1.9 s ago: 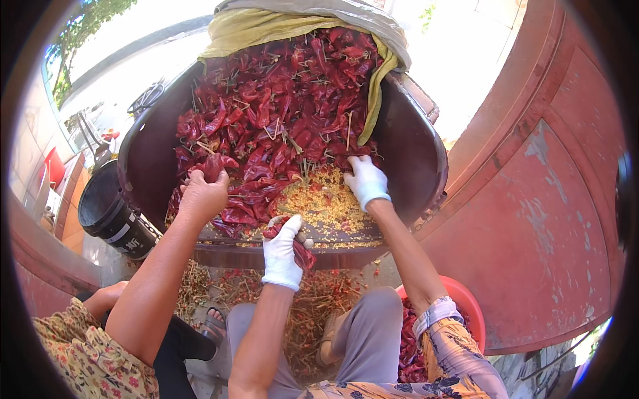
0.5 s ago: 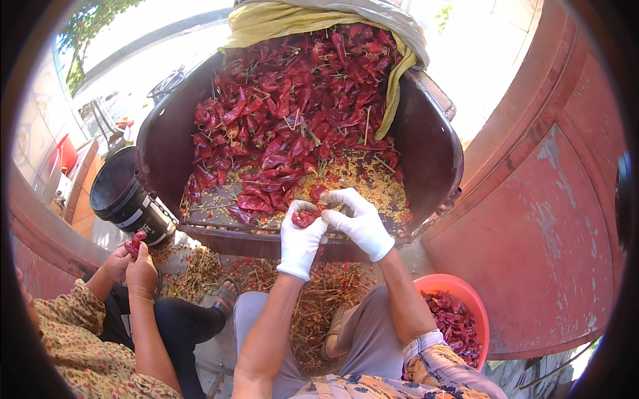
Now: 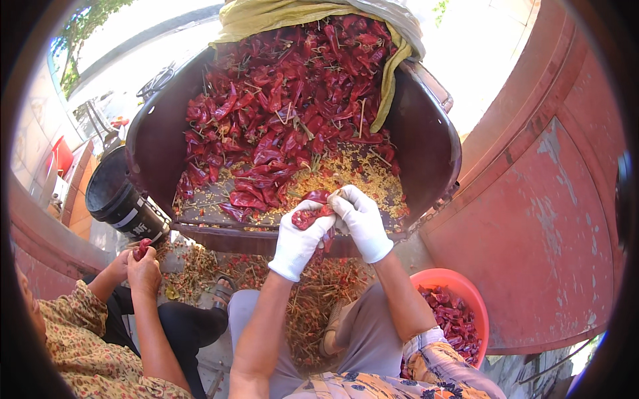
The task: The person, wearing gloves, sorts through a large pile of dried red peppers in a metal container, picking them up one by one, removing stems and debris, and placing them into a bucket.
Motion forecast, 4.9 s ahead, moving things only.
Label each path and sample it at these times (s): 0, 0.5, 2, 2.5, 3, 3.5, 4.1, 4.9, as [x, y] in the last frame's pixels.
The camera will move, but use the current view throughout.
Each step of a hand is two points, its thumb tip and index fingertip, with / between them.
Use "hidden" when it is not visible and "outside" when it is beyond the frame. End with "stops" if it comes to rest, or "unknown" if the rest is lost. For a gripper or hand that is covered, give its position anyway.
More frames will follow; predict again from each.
bunch of dried red peppers: [308, 217] [309, 220] [307, 228] [317, 230] [316, 226] [326, 239] [330, 237] [326, 232]
dried red pepper: [318, 198] [333, 172] [332, 231] [344, 230] [340, 221] hidden hidden hidden
left hand: [332, 217]/[329, 211] [330, 216]/[327, 208] [328, 229]/[326, 215] [338, 235]/[337, 222] [335, 230]/[330, 219] [341, 243]/[337, 229] [339, 236]/[334, 223] [332, 228]/[327, 215]
right hand: [332, 200]/[332, 204] [355, 187]/[348, 191] [345, 220]/[340, 221] [374, 219]/[369, 219] [365, 235]/[362, 224] [344, 235]/[347, 226] [343, 230]/[346, 222] [351, 228]/[344, 221]

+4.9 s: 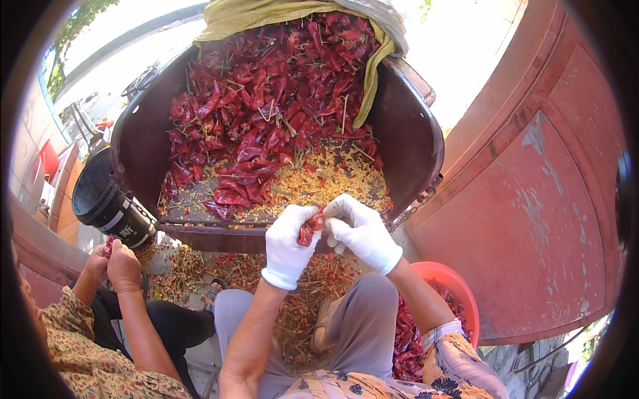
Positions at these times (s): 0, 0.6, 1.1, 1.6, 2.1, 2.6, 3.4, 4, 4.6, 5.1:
bunch of dried red peppers: [310, 227] [435, 307] hidden hidden hidden hidden hidden hidden hidden hidden
bunch of dried red peppers: hidden hidden hidden [326, 176] [319, 200] [324, 214] [300, 205] [287, 214] [291, 220] [287, 210]
dried red pepper: hidden hidden hidden hidden hidden hidden hidden [354, 149] [314, 160] [304, 197]
left hand: [317, 223]/[311, 209] [440, 317]/[434, 288] [356, 242]/[356, 234] [320, 207]/[303, 178] [318, 207]/[314, 195] [320, 212]/[326, 218] [300, 211]/[308, 201] [305, 207]/[298, 211] [306, 204]/[296, 176] [300, 202]/[305, 196]
right hand: [335, 222]/[328, 216] [426, 191]/[420, 182] [365, 163]/[369, 156] [345, 170]/[345, 173] [329, 193]/[324, 190] [338, 197]/[333, 204] [347, 211]/[339, 214] [346, 157]/[350, 152] [322, 163]/[327, 172] [333, 189]/[325, 190]

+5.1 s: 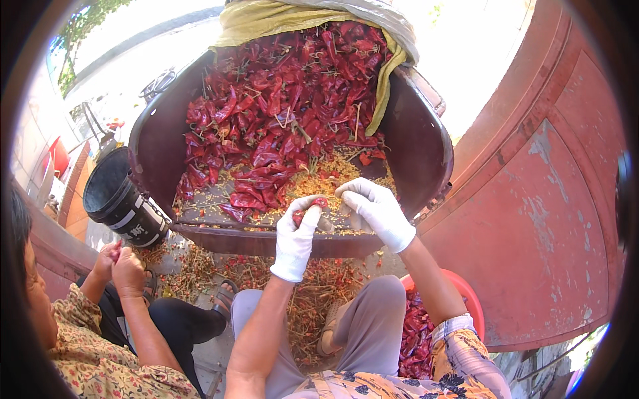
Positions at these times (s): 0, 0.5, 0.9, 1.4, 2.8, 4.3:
dried red pepper: [319, 202] [325, 211] [332, 216] [328, 216] hidden hidden
left hand: [316, 207]/[320, 201] [323, 213]/[324, 211] [327, 216]/[328, 215] [328, 217]/[329, 217] [301, 203]/[309, 200] [309, 205]/[309, 199]
right hand: [348, 196]/[340, 196] [331, 210]/[332, 210] [341, 212]/[336, 214] [340, 216]/[336, 215] [361, 157]/[359, 154] [350, 178]/[344, 175]

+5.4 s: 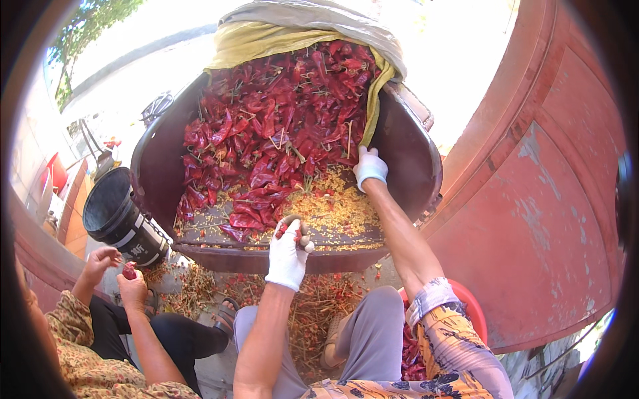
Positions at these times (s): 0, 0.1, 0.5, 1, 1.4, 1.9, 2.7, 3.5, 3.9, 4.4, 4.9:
bunch of dried red peppers: [290, 233] [293, 230] [285, 229] [302, 228] [300, 221] [308, 225] [305, 236] [324, 238] [314, 234] [298, 231] [316, 246]
long dried red pepper: hidden [371, 154] [320, 199] [321, 224] hidden hidden hidden hidden hidden hidden hidden
left hand: [295, 220]/[298, 218] [297, 219]/[300, 220] [291, 217]/[292, 215] [312, 219]/[312, 215] [316, 217]/[313, 212] [322, 226]/[320, 226] [315, 231]/[317, 235] [332, 235]/[325, 212] [332, 236]/[325, 219] [318, 228]/[312, 218] [329, 244]/[328, 221]
right hand: [361, 165]/[365, 156] [359, 170]/[364, 161] [337, 204]/[340, 191] [324, 230]/[319, 216] [321, 211]/[316, 214] [324, 210]/[322, 208] [347, 225]/[338, 227] [334, 218]/[331, 223] [340, 213]/[333, 220] [344, 226]/[335, 220] [354, 220]/[354, 224]

